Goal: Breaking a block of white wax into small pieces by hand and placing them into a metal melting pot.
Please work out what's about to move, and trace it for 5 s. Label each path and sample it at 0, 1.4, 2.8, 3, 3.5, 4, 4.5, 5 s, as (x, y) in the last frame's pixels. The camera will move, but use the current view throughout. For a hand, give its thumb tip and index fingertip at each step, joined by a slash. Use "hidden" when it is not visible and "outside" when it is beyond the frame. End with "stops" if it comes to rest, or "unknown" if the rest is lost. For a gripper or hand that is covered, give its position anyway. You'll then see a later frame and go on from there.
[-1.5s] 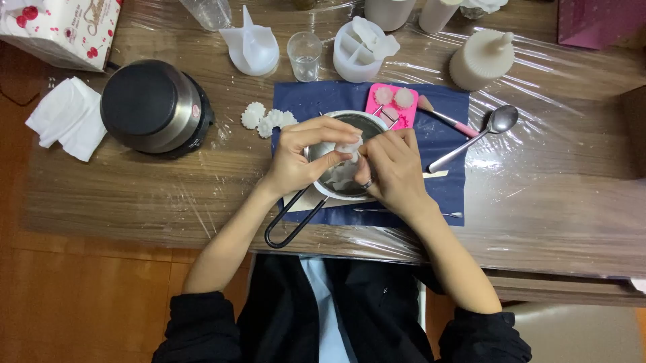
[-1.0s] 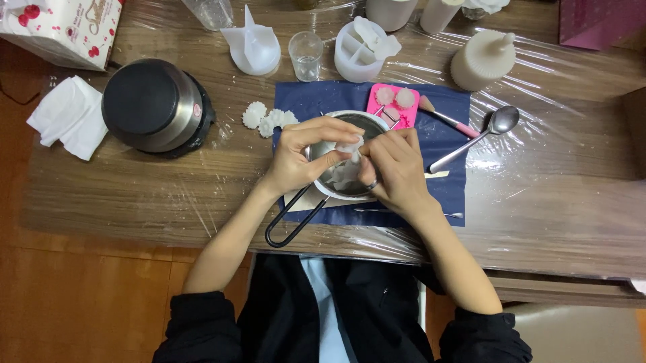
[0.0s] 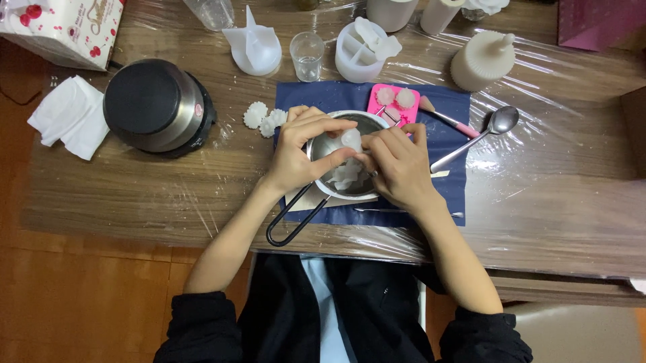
left hand: (357, 152)/(354, 127) (362, 160)/(362, 133) (362, 163)/(359, 131) (364, 159)/(361, 138) (357, 153)/(357, 129) (359, 150)/(362, 122) (361, 157)/(359, 128) (363, 165)/(362, 135)
right hand: (358, 150)/(362, 148) (365, 148)/(362, 146) (355, 154)/(360, 147) (362, 147)/(359, 151) (387, 139)/(384, 138) (354, 156)/(359, 137) (372, 142)/(368, 144) (376, 146)/(371, 150)

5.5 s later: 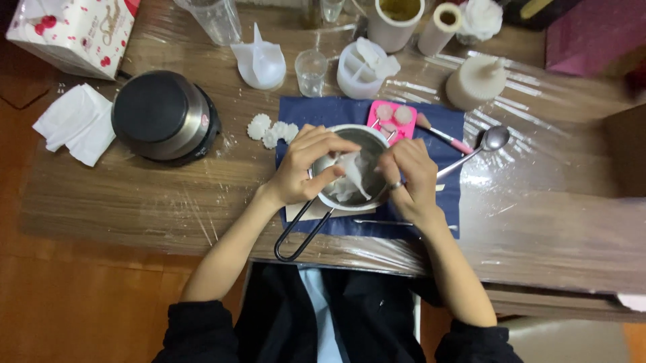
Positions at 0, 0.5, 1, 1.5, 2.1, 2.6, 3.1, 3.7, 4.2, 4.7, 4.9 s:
small white wax piece: (350, 164) (355, 156) (354, 154) (357, 153) (354, 155) (357, 158) (361, 161) (355, 157) (359, 154) (324, 142) (320, 134)
left hand: (351, 173)/(361, 148) (362, 178)/(358, 142) (359, 163)/(353, 150) (362, 164)/(357, 149) (359, 166)/(351, 152) (363, 169)/(352, 159) (356, 165)/(356, 157) (362, 181)/(355, 133) (360, 166)/(359, 145) (333, 152)/(333, 139) (324, 143)/(325, 131)
right hand: (383, 158)/(379, 172) (358, 164)/(365, 158) (361, 160)/(363, 165) (359, 163)/(361, 155) (363, 160)/(360, 158) (364, 161)/(365, 164) (376, 152)/(366, 166) (359, 164)/(361, 150) (365, 163)/(365, 151) (379, 150)/(382, 150) (379, 152)/(380, 153)

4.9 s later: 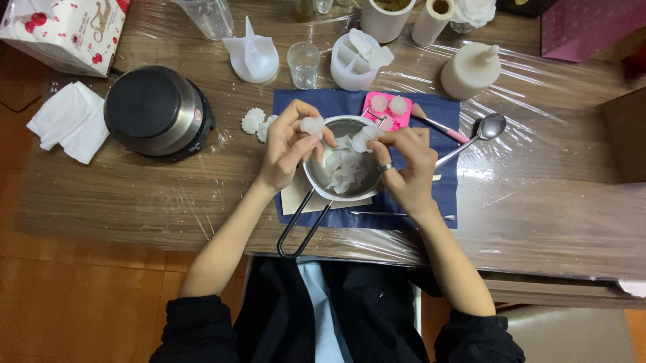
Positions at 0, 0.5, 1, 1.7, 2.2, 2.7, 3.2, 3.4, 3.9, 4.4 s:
small white wax piece: (312, 126) (347, 148) (350, 150) (347, 149) (347, 149) (350, 154) (339, 137) (338, 140) (341, 147) (351, 147)
left hand: (316, 136)/(317, 123) (352, 156)/(355, 135) (352, 159)/(349, 136) (351, 156)/(357, 136) (352, 157)/(354, 140) (352, 159)/(358, 145) (341, 147)/(343, 115) (337, 146)/(343, 121) (346, 163)/(330, 148) (351, 159)/(354, 138)
right hand: (372, 144)/(374, 145) (353, 160)/(360, 140) (357, 157)/(357, 150) (361, 152)/(357, 151) (361, 153)/(357, 154) (361, 152)/(361, 156) (384, 174)/(383, 179) (366, 156)/(372, 165) (369, 158)/(368, 167) (355, 159)/(361, 145)

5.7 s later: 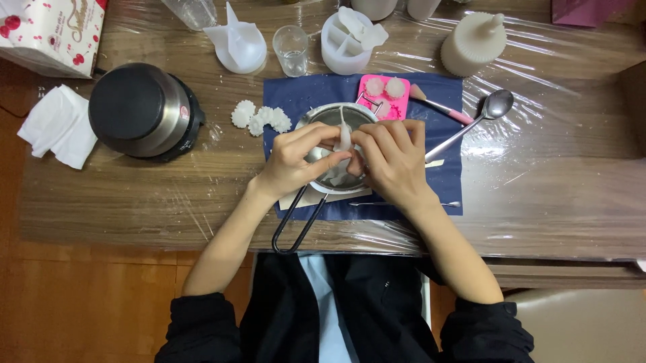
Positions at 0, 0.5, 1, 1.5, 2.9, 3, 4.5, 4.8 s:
left hand: (347, 152)/(346, 134) (339, 139)/(340, 125) (345, 146)/(348, 136) (339, 134)/(341, 120) (346, 153)/(345, 144) (346, 153)/(347, 144) (353, 160)/(346, 139) (356, 164)/(345, 143)
right hand: (358, 143)/(352, 139) (350, 149)/(352, 132) (348, 147)/(353, 148) (351, 150)/(355, 149) (353, 145)/(356, 143) (354, 145)/(358, 144) (348, 149)/(355, 145) (347, 149)/(352, 146)

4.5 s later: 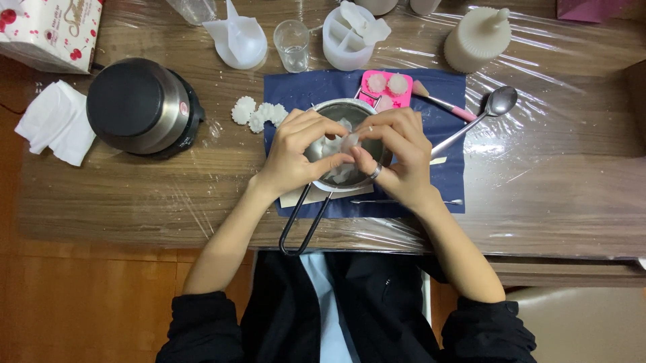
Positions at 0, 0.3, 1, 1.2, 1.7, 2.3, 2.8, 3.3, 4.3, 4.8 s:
small white wax piece: (350, 142) (350, 143) (351, 143) (352, 143) (353, 142) (353, 143) (346, 135) (341, 129) (330, 148) (324, 157)
left hand: (355, 157)/(348, 136) (358, 161)/(347, 140) (357, 156)/(343, 144) (357, 155)/(343, 145) (356, 155)/(341, 146) (356, 156)/(341, 148) (347, 147)/(340, 138) (348, 148)/(343, 138) (334, 134)/(331, 134) (354, 167)/(356, 153)
right hand: (350, 146)/(357, 142) (349, 146)/(354, 143) (352, 145)/(360, 149) (351, 144)/(362, 148) (353, 142)/(358, 149) (354, 144)/(354, 150) (363, 135)/(355, 141) (350, 140)/(350, 130) (351, 145)/(351, 153) (346, 157)/(352, 154)

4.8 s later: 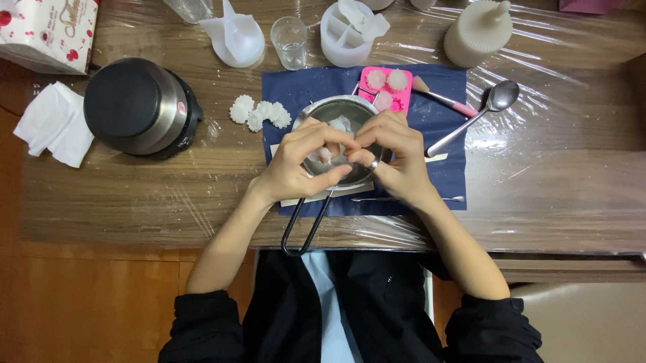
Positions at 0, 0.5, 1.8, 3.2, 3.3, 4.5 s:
small white wax piece: (323, 155) (314, 166) (318, 163) (318, 163) (318, 163) (317, 170)
left hand: (353, 165)/(355, 150) (351, 169)/(351, 167) (349, 169)/(345, 167) (349, 166)/(345, 168) (348, 166)/(344, 168) (349, 172)/(345, 175)
right hand: (345, 155)/(351, 152) (344, 163)/(348, 163) (340, 165)/(346, 163) (342, 164)/(346, 161) (341, 165)/(348, 162) (342, 173)/(349, 172)

